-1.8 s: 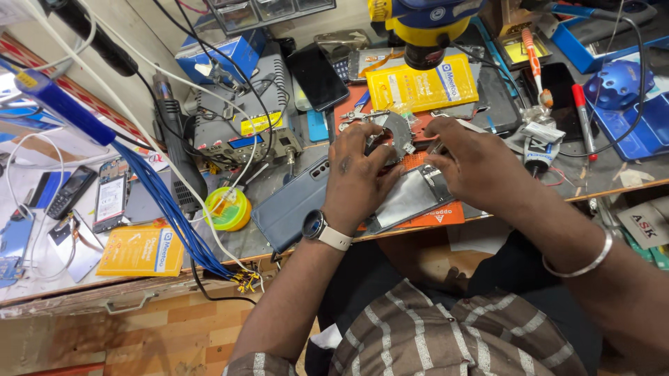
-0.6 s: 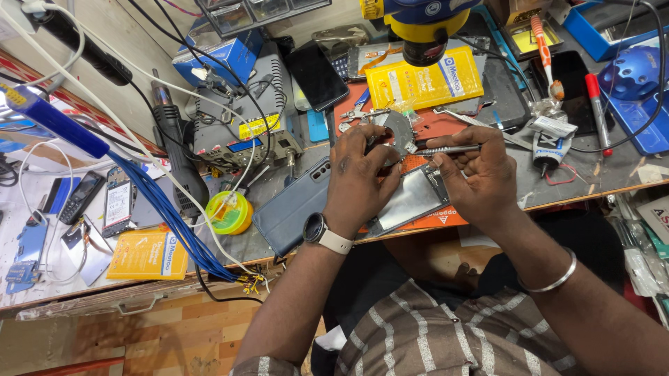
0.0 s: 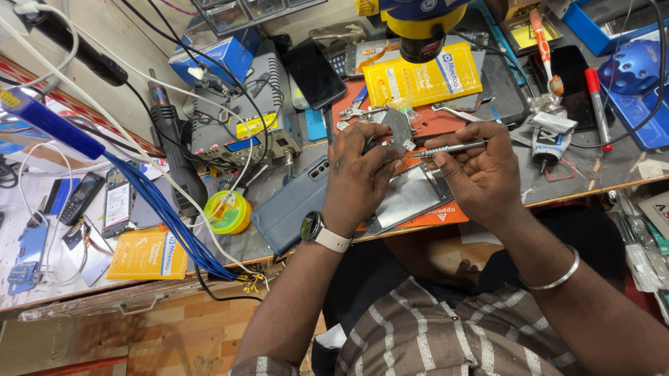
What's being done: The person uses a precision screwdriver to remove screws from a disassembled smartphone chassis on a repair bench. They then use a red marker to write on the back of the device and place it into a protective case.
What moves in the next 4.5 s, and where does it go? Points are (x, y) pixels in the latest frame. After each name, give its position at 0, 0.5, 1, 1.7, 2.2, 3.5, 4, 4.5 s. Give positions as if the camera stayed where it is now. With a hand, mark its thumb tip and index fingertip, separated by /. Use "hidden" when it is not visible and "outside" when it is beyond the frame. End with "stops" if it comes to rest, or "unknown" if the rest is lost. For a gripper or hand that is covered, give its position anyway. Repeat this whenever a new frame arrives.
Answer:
silver precision screwdriver: (452, 148) (474, 144) (511, 143) (485, 155) (464, 162) (445, 167) (477, 178) (533, 245)
left hand: (399, 165)/(395, 155) (405, 176)/(394, 148) (426, 213)/(419, 172) (439, 231)/(432, 178) (437, 231)/(430, 179) (430, 236)/(429, 181) (431, 232)/(423, 178) (400, 203)/(378, 172)
right hand: (441, 157)/(461, 134) (461, 151)/(494, 110) (497, 149)/(539, 109) (473, 168)/(500, 117) (456, 173)/(466, 129) (430, 182)/(437, 151) (484, 192)/(489, 153) (519, 252)/(549, 223)

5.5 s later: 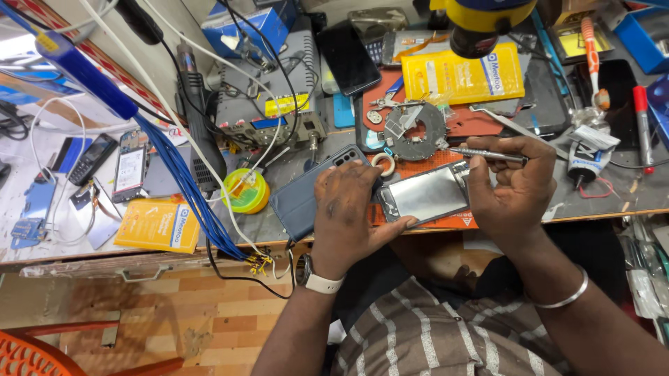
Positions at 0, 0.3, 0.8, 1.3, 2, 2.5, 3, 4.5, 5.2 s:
silver precision screwdriver: (487, 155) (491, 162) (495, 162) (506, 163) (510, 160) (508, 162) (469, 179) (383, 214) (383, 225)
left hand: (415, 221)/(379, 165) (424, 227)/(391, 174) (430, 166)/(432, 155) (438, 164)/(438, 157) (440, 163)/(441, 154) (446, 164)/(446, 148) (401, 227)/(392, 206) (392, 245)/(385, 215) (386, 265)/(387, 224)
right hand: (477, 158)/(505, 142) (480, 164)/(507, 149) (486, 164)/(515, 149) (494, 164)/(525, 147) (499, 165)/(533, 144) (496, 166)/(531, 146) (454, 188)/(484, 145) (388, 225)/(366, 192) (382, 235)/(394, 212)

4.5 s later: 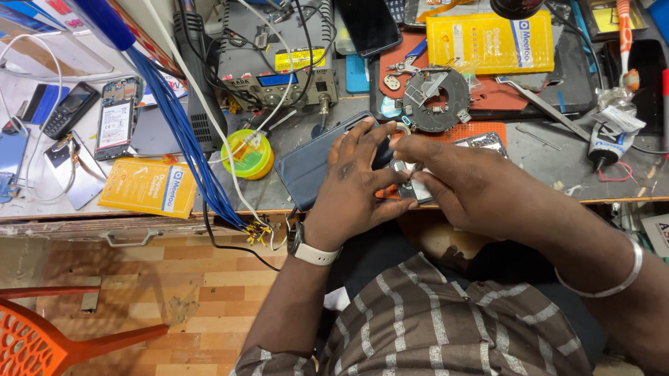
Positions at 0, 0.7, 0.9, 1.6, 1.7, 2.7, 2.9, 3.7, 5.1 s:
silver precision screwdriver: (416, 169) (409, 184) (405, 186) (407, 182) (415, 175) (412, 174) (406, 179) (422, 206) (528, 173)
left hand: (414, 208)/(408, 176) (408, 228)/(411, 185) (391, 234)/(391, 194) (394, 227)/(393, 191) (395, 228)/(392, 192) (398, 223)/(398, 188) (397, 221)/(399, 188) (402, 224)/(401, 178) (412, 220)/(393, 161)
right hand: (419, 183)/(401, 144) (408, 195)/(423, 170) (403, 192)/(414, 169) (406, 194)/(406, 172) (405, 188)/(416, 164) (410, 185)/(418, 161) (408, 190)/(407, 167) (421, 223)/(415, 188) (507, 169)/(507, 161)

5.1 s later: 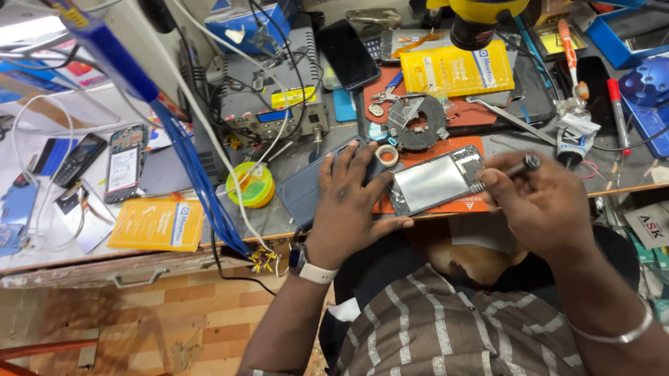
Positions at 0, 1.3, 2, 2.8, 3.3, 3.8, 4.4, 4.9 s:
silver precision screwdriver: (504, 175) (502, 130) (512, 130) (514, 120) (508, 132) (508, 134) (460, 187) (433, 199)
left hand: (411, 226)/(388, 177) (438, 181)/(420, 155) (460, 129)/(463, 124) (457, 105)/(457, 98) (458, 127)/(460, 119) (457, 132)/(457, 121) (417, 207)/(418, 194) (409, 214)/(411, 201)
right hand: (486, 174)/(485, 168) (495, 135)/(515, 118) (510, 136)/(528, 121) (513, 128)/(530, 116) (510, 137)/(529, 125) (505, 139)/(534, 121) (460, 196)/(472, 159) (437, 207)/(440, 169)

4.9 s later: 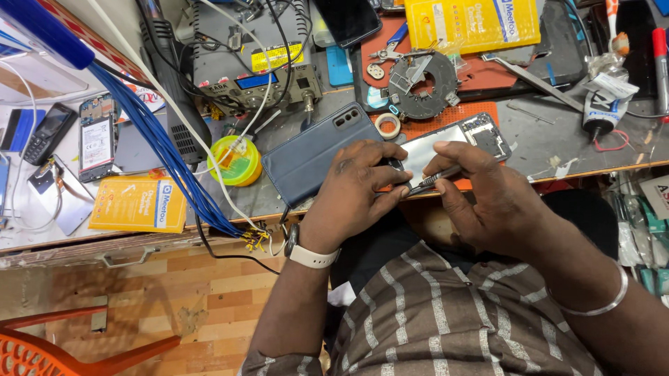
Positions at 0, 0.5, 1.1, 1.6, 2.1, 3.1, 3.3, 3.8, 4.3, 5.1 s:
silver precision screwdriver: (434, 180) (413, 182) (420, 189) (466, 166) (540, 115) (535, 114) (538, 115) (533, 116) (527, 114) (409, 162)
left hand: (406, 195)/(407, 180) (401, 192)/(403, 175) (407, 196)/(406, 183) (397, 110)/(383, 117) (406, 88)/(396, 97) (474, 129)/(467, 122) (475, 130)/(470, 125) (475, 131)/(465, 124) (420, 178)/(402, 140) (405, 197)/(378, 150)
right hand: (438, 189)/(443, 145) (421, 203)/(413, 171) (412, 210)/(402, 184) (451, 177)/(467, 151) (543, 108)/(563, 88) (525, 126)/(553, 94) (527, 126)/(556, 94) (522, 127)/(553, 97) (514, 126)/(550, 80) (411, 175)/(407, 136)

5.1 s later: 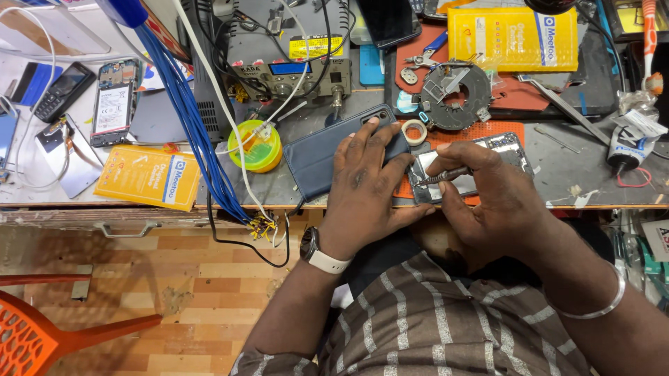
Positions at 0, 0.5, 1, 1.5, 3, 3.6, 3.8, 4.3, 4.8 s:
silver precision screwdriver: (445, 175) (429, 166) (431, 172) hidden (558, 123) (568, 123) (560, 122) (556, 119) (553, 125)
left hand: (431, 209)/(410, 158) (432, 208)/(411, 154) (438, 206)/(420, 146) (428, 202)/(424, 148) (462, 145)/(457, 123) (471, 107)/(465, 103) (476, 119)/(475, 108) (477, 135)/(478, 118) (488, 138)/(493, 122)
right hand: (444, 189)/(450, 149) (425, 186)/(417, 148) (428, 195)/(424, 161) (416, 192)/(424, 154) (547, 125)/(586, 116) (557, 123)/(595, 109) (550, 127)/(584, 113) (547, 121)/(577, 108) (550, 131)/(582, 108)

